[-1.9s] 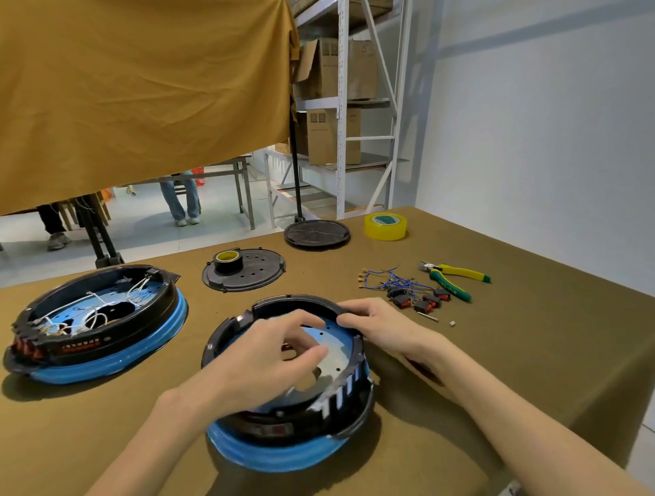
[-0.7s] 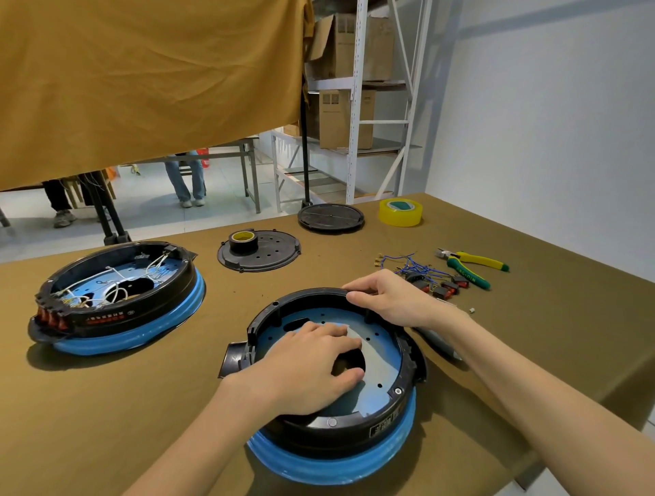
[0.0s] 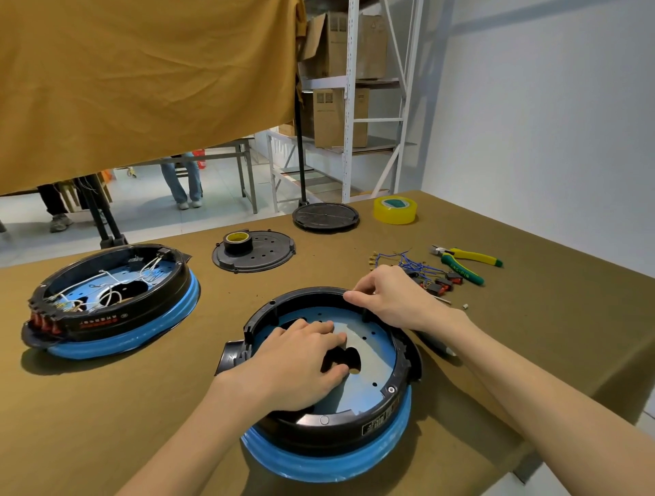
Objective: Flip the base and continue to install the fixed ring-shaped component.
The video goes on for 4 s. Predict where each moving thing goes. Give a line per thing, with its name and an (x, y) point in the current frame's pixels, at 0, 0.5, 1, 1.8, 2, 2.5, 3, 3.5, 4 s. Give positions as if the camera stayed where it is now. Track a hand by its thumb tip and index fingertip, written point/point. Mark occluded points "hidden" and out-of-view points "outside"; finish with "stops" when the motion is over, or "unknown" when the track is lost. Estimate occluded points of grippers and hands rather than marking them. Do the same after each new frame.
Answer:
blue round base with black ring, no wires: (327, 381) (325, 379) (328, 381) (306, 333) (304, 323) (300, 313) (296, 286) (329, 304) (323, 324)
left hand: (348, 362)/(349, 330) (345, 360)/(348, 328) (387, 358)/(360, 335) (371, 336)/(370, 302) (359, 312)/(358, 270) (343, 301)/(350, 249) (275, 234)/(256, 211) (266, 272)/(279, 276) (259, 311)/(255, 343)
right hand: (343, 289)/(349, 301) (347, 288)/(364, 311) (350, 292)/(387, 318) (378, 295)/(377, 324) (372, 299)/(368, 319) (361, 281)/(346, 295) (350, 208)/(351, 205) (398, 280)/(392, 258) (391, 258)/(386, 261)

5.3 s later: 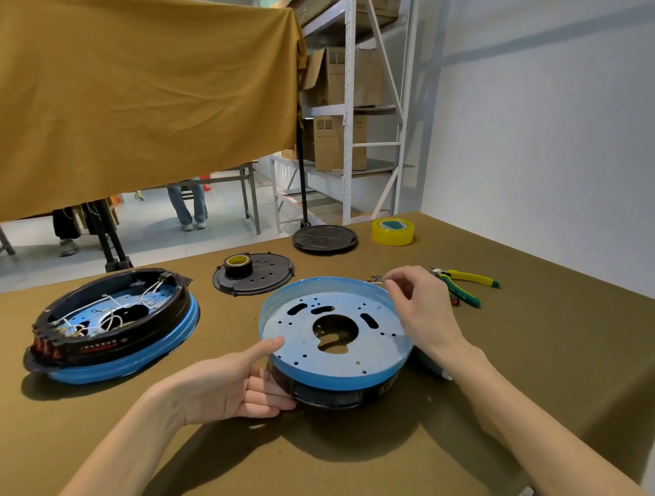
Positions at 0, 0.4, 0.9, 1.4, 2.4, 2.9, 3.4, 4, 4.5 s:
blue round base with black ring, no wires: (336, 341) (349, 352) (350, 351) (351, 351) (351, 352) (351, 352) (352, 352) (330, 331) (326, 330)
gray and white screwdriver: (425, 360) (425, 360) (425, 360) (425, 360) (425, 360) (425, 360) (425, 360) (425, 360) (448, 341)
small dark screw: hidden (295, 341) (284, 351) hidden hidden hidden hidden hidden hidden
left hand: (284, 343)/(283, 381) (289, 357)/(288, 393) (286, 352)/(287, 387) (287, 351)/(289, 385) (287, 348)/(290, 387) (285, 344)/(290, 386) (284, 343)/(289, 384) (273, 327)/(273, 364) (277, 332)/(273, 368)
right hand: (389, 280)/(383, 278) (302, 330)/(301, 321) (281, 337)/(278, 334) (284, 354)/(278, 355) (274, 356)/(276, 354) (277, 354)/(275, 352) (273, 354)/(279, 353) (421, 291)/(414, 293) (425, 321)/(430, 323)

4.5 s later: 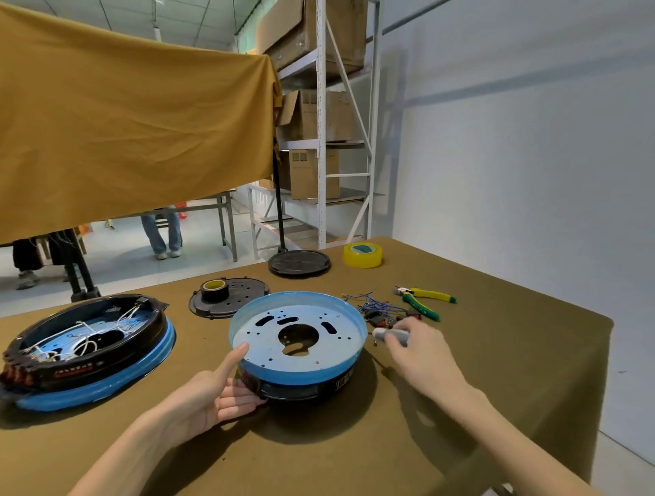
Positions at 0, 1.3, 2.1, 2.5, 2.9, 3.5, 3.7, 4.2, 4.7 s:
gray and white screwdriver: (387, 335) (240, 285) (233, 286) (226, 289) (221, 291) (227, 292) (237, 284) stops
left hand: (252, 347)/(248, 384) (253, 350)/(258, 392) (254, 351)/(258, 392) (256, 351)/(258, 391) (257, 349)/(259, 393) (255, 345)/(258, 391) (249, 341)/(253, 382) stops
right hand: (386, 332)/(390, 333) (259, 251)/(253, 263) (234, 247)/(233, 241) (240, 241)/(222, 247) (235, 245)/(213, 252) (217, 246)/(220, 254) (238, 229)/(216, 251) (230, 235)/(212, 254) (220, 242)/(226, 245)

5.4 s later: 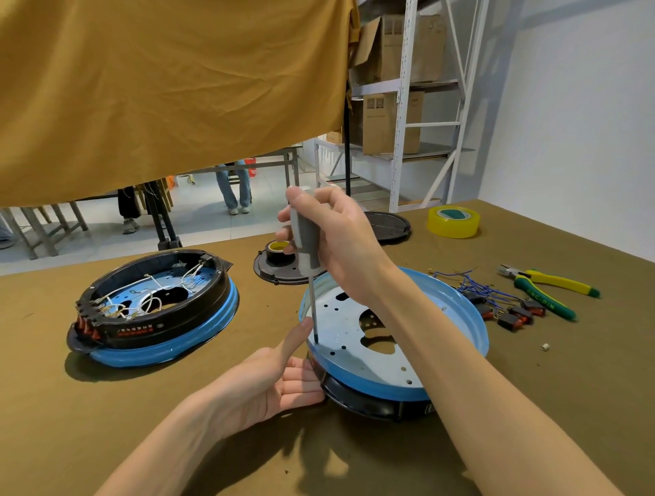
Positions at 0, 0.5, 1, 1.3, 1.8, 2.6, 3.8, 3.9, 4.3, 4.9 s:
gray and white screwdriver: (309, 258) (316, 259) (313, 258) (311, 258) (308, 259) (337, 262) (326, 272) (322, 270) (326, 266) (316, 267)
right hand: (293, 194)/(293, 205) (297, 188)/(291, 199) (313, 184)/(283, 204) (303, 185)/(285, 202) (303, 189)/(283, 205) (316, 219)/(315, 200) (306, 253)/(329, 239) (299, 251)/(327, 238) (304, 245)/(328, 232) (291, 245)/(312, 230)

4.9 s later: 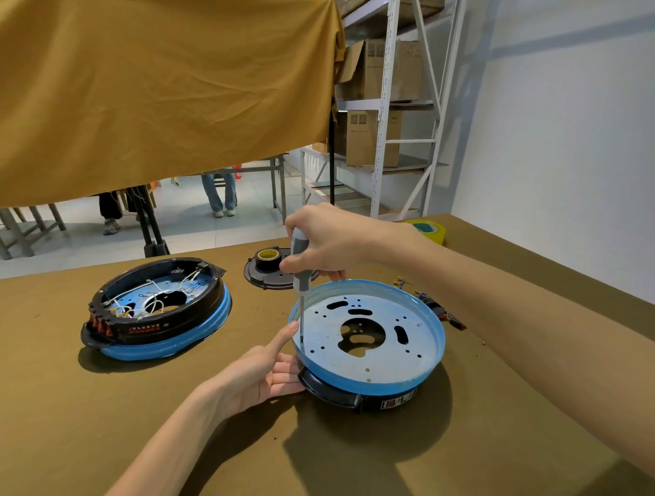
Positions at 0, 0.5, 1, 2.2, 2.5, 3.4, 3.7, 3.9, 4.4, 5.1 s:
blue round base with black ring, no wires: (366, 344) (367, 343) (364, 339) (364, 338) (363, 339) (353, 317) (353, 378) (357, 391) (363, 396) (346, 369)
gray and white screwdriver: (301, 279) (299, 277) (378, 255) (485, 347) stops
left hand: (302, 324)/(305, 364) (302, 324)/(306, 363) (300, 320)/(303, 350) (377, 398)/(360, 375) (375, 408)/(368, 381) (315, 267)/(328, 274) (304, 322)/(313, 338) (287, 329)/(295, 352) (313, 332)/(321, 321) (365, 356)/(366, 347)
right hand: (281, 261)/(298, 248) (282, 258)/(297, 245) (377, 258)/(398, 253) (489, 342)/(477, 336) (494, 341)/(489, 342) (414, 244)/(409, 257) (396, 283)/(397, 296) (388, 298)/(392, 310) (392, 274)/(386, 280) (403, 311)/(400, 319)

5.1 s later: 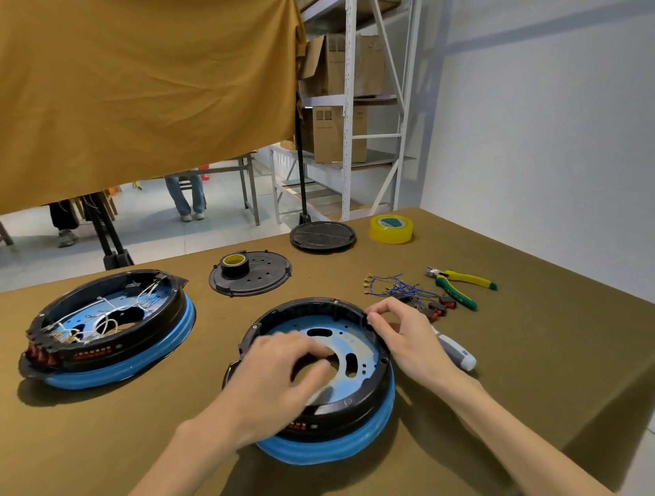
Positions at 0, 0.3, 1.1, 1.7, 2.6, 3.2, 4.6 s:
blue round base with black ring, no wires: (314, 376) (298, 374) (296, 370) stops
left hand: (331, 363)/(333, 352) (358, 407)/(356, 368) (346, 400)/(340, 367) (347, 399)/(340, 368) (346, 398)/(340, 368) (346, 397)/(340, 369) (377, 372)/(375, 336)
right hand: (371, 311)/(368, 320) (360, 312)/(356, 319) (363, 346)/(359, 351) (362, 342)/(358, 345) (359, 343)/(360, 348) (360, 341)/(359, 344) (394, 341)/(387, 317)

